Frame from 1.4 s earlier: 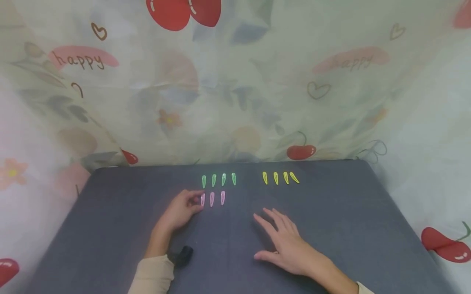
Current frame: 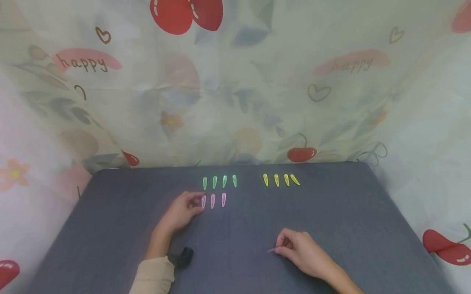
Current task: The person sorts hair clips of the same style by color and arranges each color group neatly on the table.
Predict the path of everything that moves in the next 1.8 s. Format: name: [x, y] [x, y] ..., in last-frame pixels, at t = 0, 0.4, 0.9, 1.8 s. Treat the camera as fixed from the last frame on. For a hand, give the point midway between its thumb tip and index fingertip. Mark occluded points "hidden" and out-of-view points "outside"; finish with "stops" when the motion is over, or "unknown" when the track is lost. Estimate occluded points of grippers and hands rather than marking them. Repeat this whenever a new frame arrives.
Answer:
pink snap hair clip: [274, 250] [277, 246] [274, 235] [242, 199]
right hand: [275, 247] [274, 239] [274, 224] [241, 191]

